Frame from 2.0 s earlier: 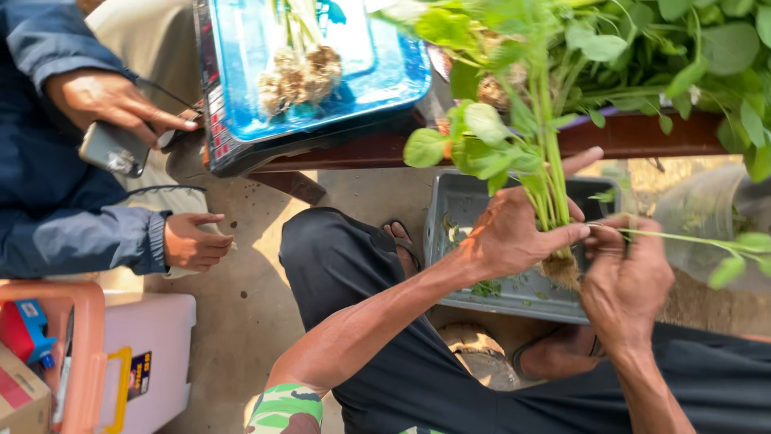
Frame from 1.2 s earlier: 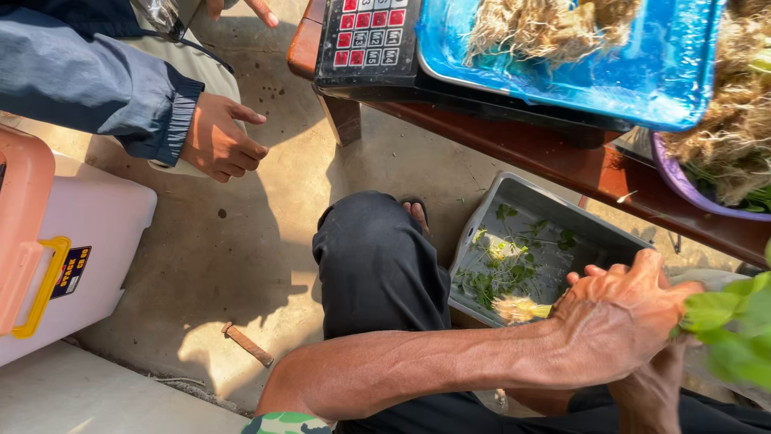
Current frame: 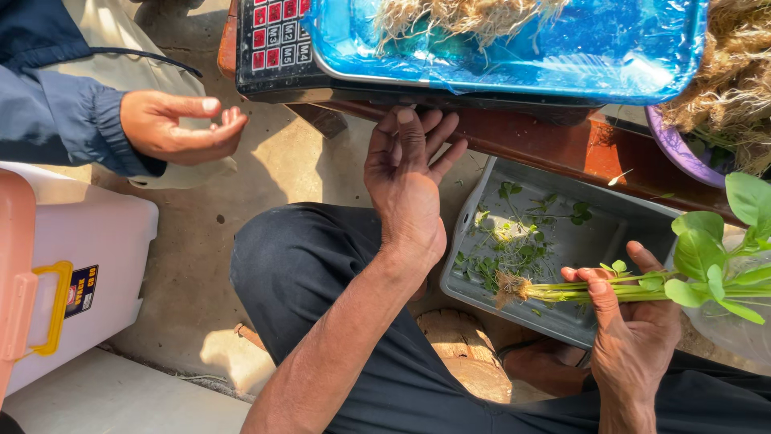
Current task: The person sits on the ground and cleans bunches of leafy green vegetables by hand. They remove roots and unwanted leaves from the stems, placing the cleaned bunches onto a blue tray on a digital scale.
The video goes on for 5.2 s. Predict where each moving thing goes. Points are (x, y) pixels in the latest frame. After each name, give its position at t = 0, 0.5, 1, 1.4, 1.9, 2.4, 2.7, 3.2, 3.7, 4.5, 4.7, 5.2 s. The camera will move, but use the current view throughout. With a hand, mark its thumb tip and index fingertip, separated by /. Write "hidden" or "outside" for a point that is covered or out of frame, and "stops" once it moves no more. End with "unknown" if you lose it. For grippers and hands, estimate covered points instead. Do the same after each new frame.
long-stemmed leafy green bunch with roots: (663, 287) (641, 278) (646, 281) (653, 286) (654, 287) (652, 290) (654, 291) (702, 321) outside outside outside outside
digital scale with blue tray: (470, 42) (451, 48) (450, 50) (448, 53) (445, 52) (448, 50) (466, 2) stops
left hand: (408, 118)/(420, 107) (442, 127)/(428, 92) (399, 106)/(395, 83) (364, 93)/(369, 76) (364, 78)/(373, 76) (366, 78)/(344, 68) (355, 90)/(345, 86) (618, 246)/(606, 238) (717, 404)/(707, 365) (764, 378)/outside (766, 376)/outside outside
right hand: (595, 277)/(628, 246) (592, 267)/(623, 241) (595, 271)/(626, 247) (596, 277)/(628, 249) (594, 280)/(623, 248) (591, 281)/(622, 248) (593, 284)/(625, 251) (636, 308)/(674, 276) outside (770, 401)/outside outside outside

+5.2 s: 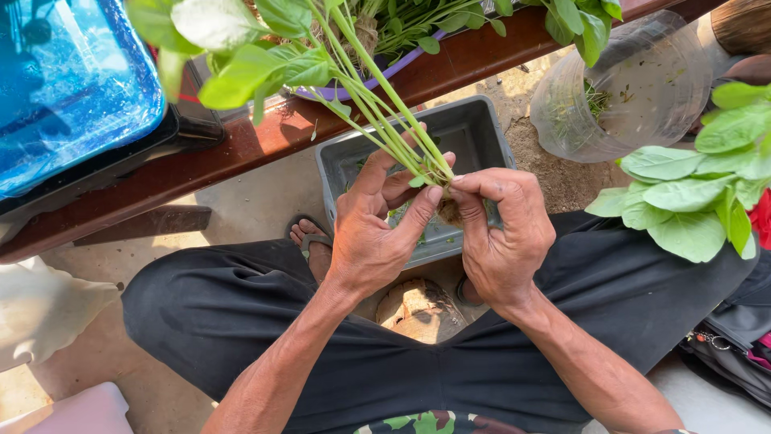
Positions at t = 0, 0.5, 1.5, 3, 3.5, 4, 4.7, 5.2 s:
long-stemmed leafy green bunch with roots: (355, 84) (349, 88) (352, 69) (301, 71) (354, 61) (377, 26) outside (441, 25)
thin leafy stem: hidden hidden hidden (610, 63) (707, 130) outside hidden hidden
left hand: (439, 192)/(420, 130) (439, 192)/(417, 143) (430, 188)/(421, 149) (382, 181)/(349, 115) (365, 184)/(349, 135) (380, 164)/(406, 157) (388, 44)/(459, 13) (430, 111)/(476, 38)
right hand: (452, 186)/(461, 182) (442, 184)/(456, 176) (446, 185)/(453, 170) (580, 159)/(590, 155) unknown

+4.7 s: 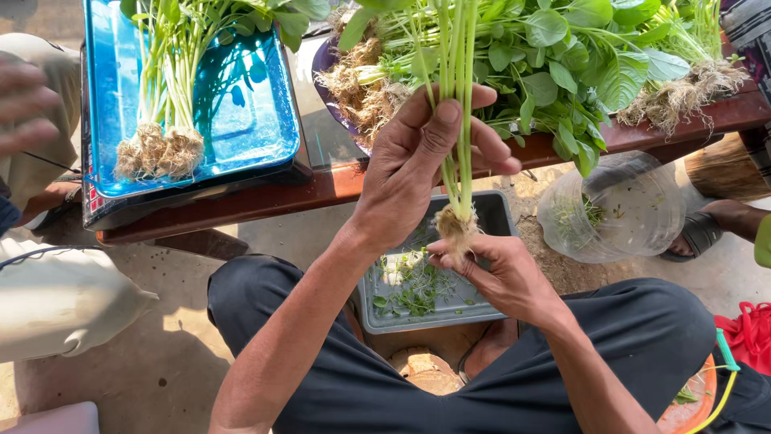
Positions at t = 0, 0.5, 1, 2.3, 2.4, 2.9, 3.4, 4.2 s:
long-stemmed leafy green bunch with roots: (453, 96) (476, 115) (465, 117) (455, 127) (439, 125) (442, 132) (389, 143) (364, 152)
left hand: (449, 120)/(489, 110) (467, 159)/(497, 125) (463, 171)/(481, 123) (446, 167)/(457, 121) (431, 159)/(444, 116) (428, 171)/(441, 119) (361, 157)/(409, 217) (324, 141)/(372, 214)
right hand: (449, 258)/(437, 240) (484, 221)/(481, 194) (483, 211)/(497, 195) (466, 210)/(474, 205) (482, 216)/(489, 212) (480, 224)/(478, 198) (466, 234)/(463, 224) (461, 240)/(459, 238)

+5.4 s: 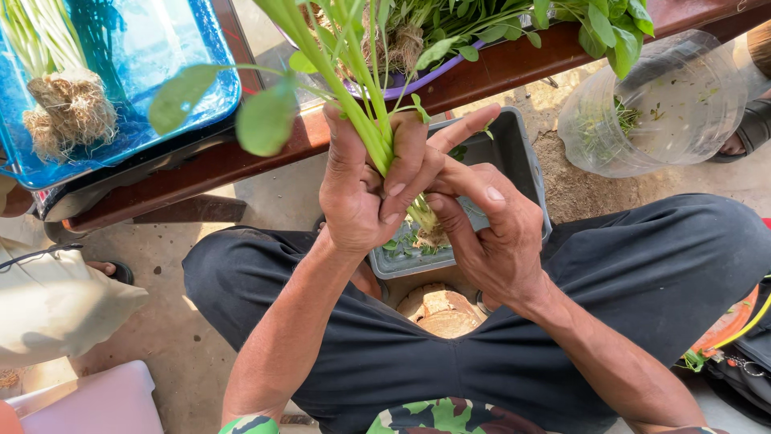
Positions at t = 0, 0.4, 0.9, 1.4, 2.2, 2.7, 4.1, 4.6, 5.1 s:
long-stemmed leafy green bunch with roots: (361, 108) (351, 111) (354, 112) (351, 115) (423, 93) (427, 89) (403, 80) (412, 90) (421, 94)
left hand: (310, 113)/(382, 195) (297, 113)/(377, 195) (300, 123)/(382, 197) (296, 123)/(377, 192) (451, 173)/(424, 61) (449, 166)/(428, 58) (431, 125)/(379, 32) (448, 141)/(424, 75) (455, 142)/(436, 84)
right hand: (434, 195)/(437, 177) (453, 196)/(453, 184) (431, 208)/(438, 189) (467, 190)/(478, 179) (462, 192)/(482, 161) (468, 187)/(480, 171) (480, 174)/(473, 136) (445, 190)/(442, 177) (450, 186)/(444, 172)

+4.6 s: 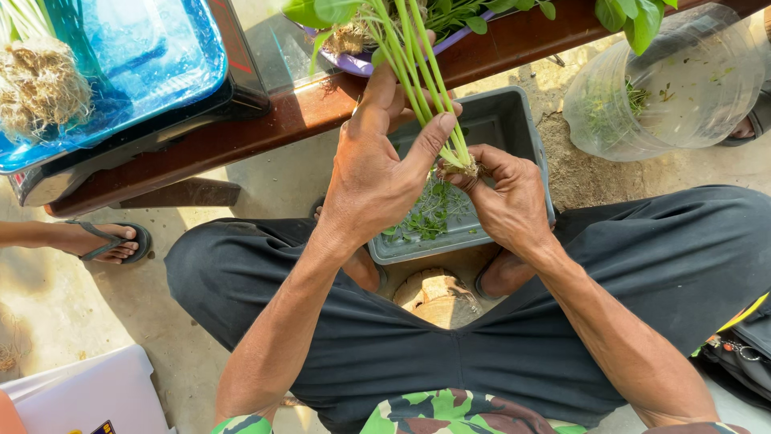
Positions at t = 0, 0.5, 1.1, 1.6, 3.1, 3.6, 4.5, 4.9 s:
long-stemmed leafy green bunch with roots: (416, 66) (425, 71) (421, 62) (414, 58) outside outside stops
left hand: (454, 123)/(428, 49) (462, 125)/(442, 59) (460, 128)/(443, 61) (456, 129)/(439, 68) outside outside (434, 110)/(388, 77) outside
right hand: (449, 175)/(446, 161) (455, 171)/(448, 156) (452, 173)/(454, 156) (447, 177)/(454, 156) (440, 225)/(437, 177) (451, 230)/(447, 184) (404, 35)/(400, 15) (439, 87)/(441, 53)

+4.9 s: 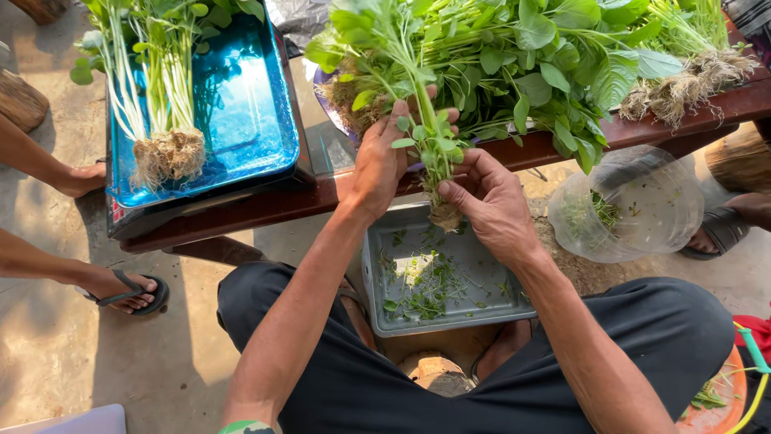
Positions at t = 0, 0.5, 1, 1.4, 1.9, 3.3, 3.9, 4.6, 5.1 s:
leafy green bunch with small shoots and roots: (416, 102) (393, 137) (390, 141) (390, 144) (380, 144) (357, 153) (364, 155) (370, 157) (373, 156)
left hand: (397, 108)/(432, 100) (401, 148)/(415, 124) (397, 162)/(415, 138) (402, 167)/(432, 168) (396, 164)/(417, 157) (432, 190)/(413, 176) (413, 174)/(385, 157) (420, 181)/(393, 165) (415, 174)/(382, 145)
right hand: (440, 185)/(442, 164) (482, 213)/(475, 210) (447, 235)/(446, 220) (458, 228)/(448, 230) (459, 233)/(461, 214) (436, 231)/(450, 222) (453, 232)/(455, 226) (445, 232)/(453, 214) (467, 229)/(468, 223)

